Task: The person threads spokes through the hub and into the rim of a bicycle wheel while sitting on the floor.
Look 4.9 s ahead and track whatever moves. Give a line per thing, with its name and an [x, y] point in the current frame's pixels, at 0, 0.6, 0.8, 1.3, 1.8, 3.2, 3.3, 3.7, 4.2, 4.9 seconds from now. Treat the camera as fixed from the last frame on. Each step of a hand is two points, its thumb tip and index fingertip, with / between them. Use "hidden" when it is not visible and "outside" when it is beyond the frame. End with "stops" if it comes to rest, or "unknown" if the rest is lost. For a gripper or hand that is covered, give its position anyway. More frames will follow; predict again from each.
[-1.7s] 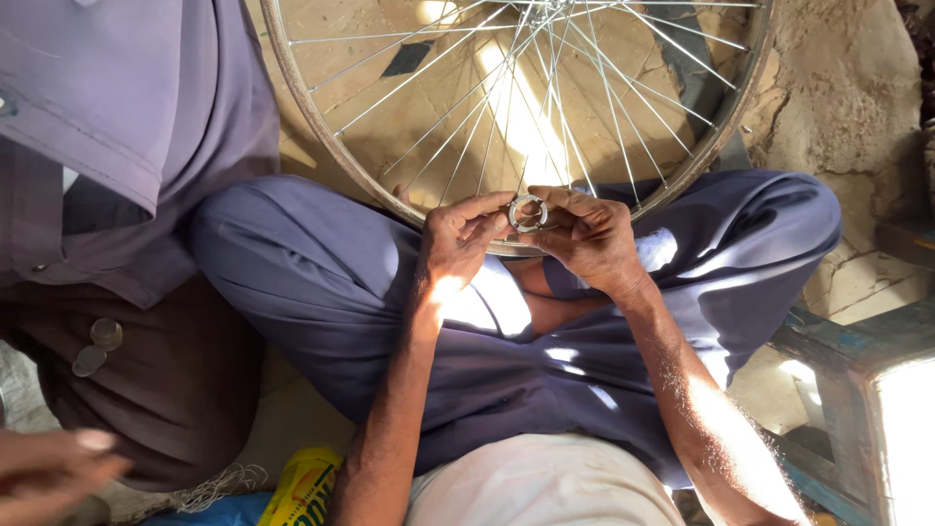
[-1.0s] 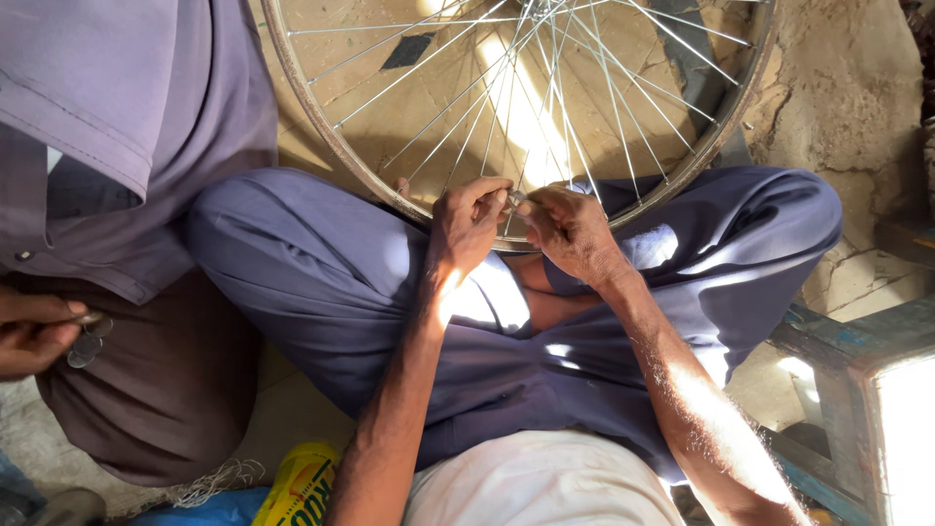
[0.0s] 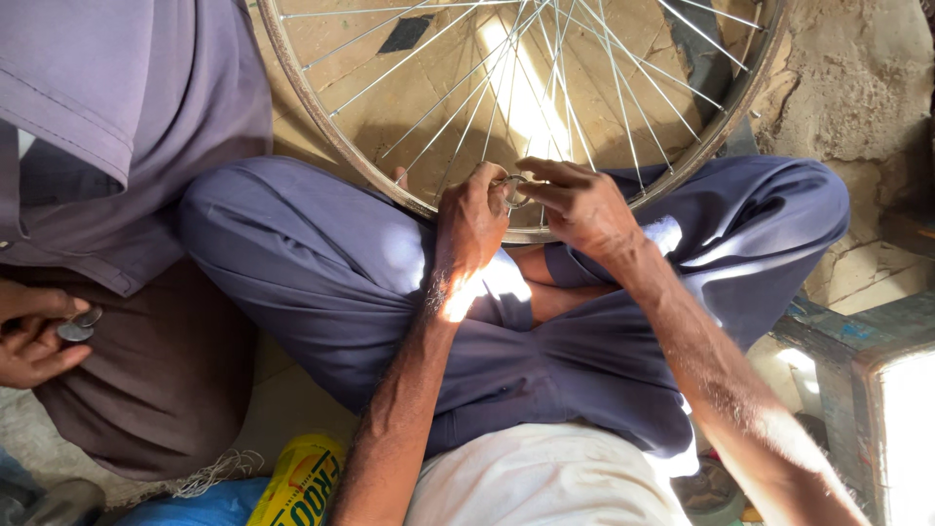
round metal spoke wrench: [516, 190] [538, 195] [540, 197] [523, 225] hidden hidden hidden hidden [517, 209] [515, 203]
spoked bicycle wheel: [523, 61] [523, 61] [523, 61] outside [552, 10] [609, 142] [613, 151] outside [546, 30] [557, 23]
left hand: [506, 184]/[505, 176] [517, 194]/[518, 190] [512, 194]/[514, 195] [494, 244]/[490, 231] [521, 199]/[508, 192] [534, 207]/[525, 191] [527, 216]/[519, 198] [514, 234]/[510, 207] [501, 219]/[506, 206] [493, 201]/[493, 185]
right hand: [549, 201]/[521, 186] [545, 185]/[546, 180] [545, 197]/[546, 185] [930, 291]/outside [502, 115]/[469, 139] [281, 225]/[210, 294] [370, 187]/[283, 255] [522, 172]/[506, 166] [524, 210]/[518, 190] [508, 196]/[533, 176]

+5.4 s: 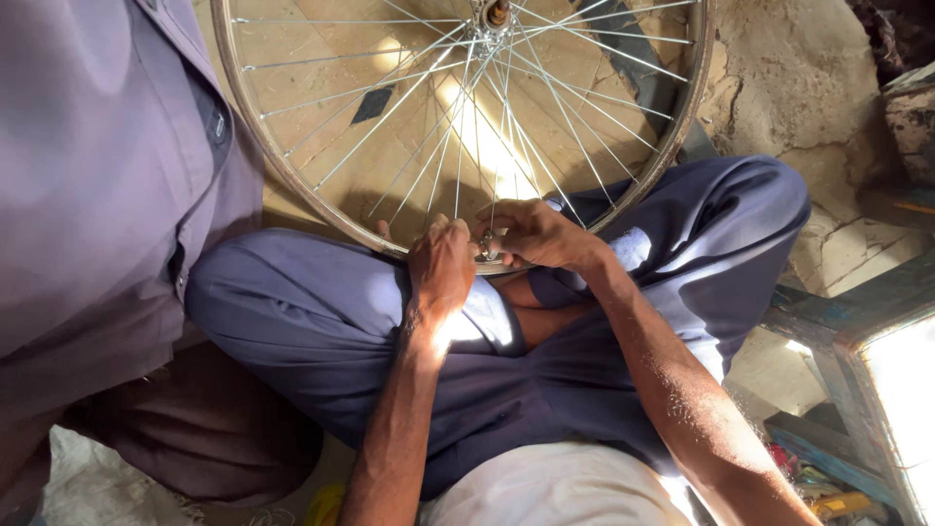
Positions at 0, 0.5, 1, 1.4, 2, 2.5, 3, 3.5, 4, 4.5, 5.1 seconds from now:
round metal spoke wrench: [489, 247] [486, 241] [483, 235] [485, 234] [486, 231] [490, 237] [497, 234] [499, 238] [501, 242] [507, 206] [502, 234]
spoked bicycle wheel: [476, 73] [598, 110] [480, 81] [479, 70] [473, 69] [476, 70] [472, 84] [473, 63] [472, 79] stops
left hand: [474, 246]/[462, 244] [475, 254]/[460, 203] [477, 261]/[469, 217] [465, 252]/[462, 225] [470, 257]/[465, 235] stops
right hand: [491, 245]/[478, 219] [477, 227]/[486, 217] [478, 238]/[489, 235] [488, 228]/[499, 210] [483, 232]/[496, 216] [481, 237]/[502, 231] [492, 234]/[494, 216] [484, 239]/[502, 236] [494, 240]/[483, 230] [502, 209]/[505, 189] [503, 241]/[492, 217]

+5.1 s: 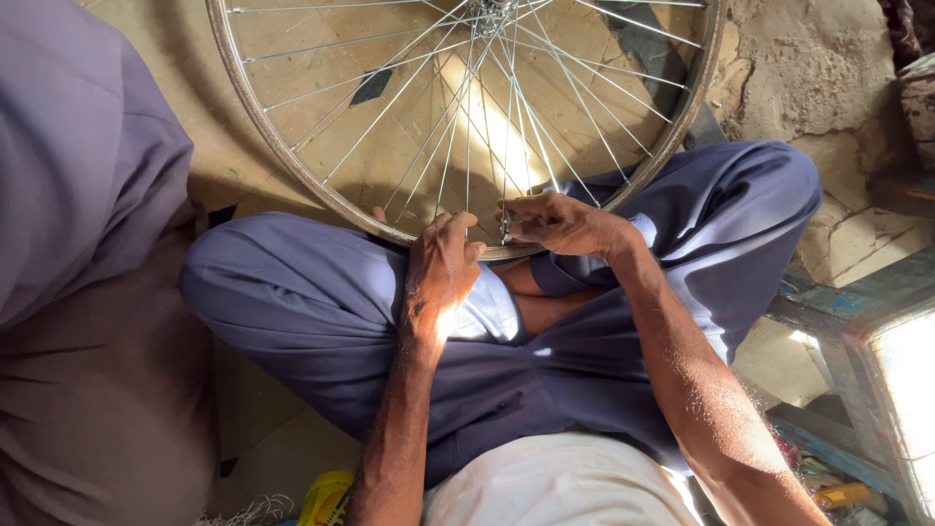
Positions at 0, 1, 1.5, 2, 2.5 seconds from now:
round metal spoke wrench: [505, 225] [491, 232] [499, 236] [543, 193] [580, 175]
left hand: [481, 247]/[470, 222] [472, 243]/[478, 227] [474, 253]/[479, 241] [496, 238]/[482, 215] [507, 238]/[486, 220]
right hand: [507, 232]/[495, 208] [484, 224]/[504, 223] [487, 227]/[488, 202] [535, 168]/[537, 167] [597, 170]/[597, 159]

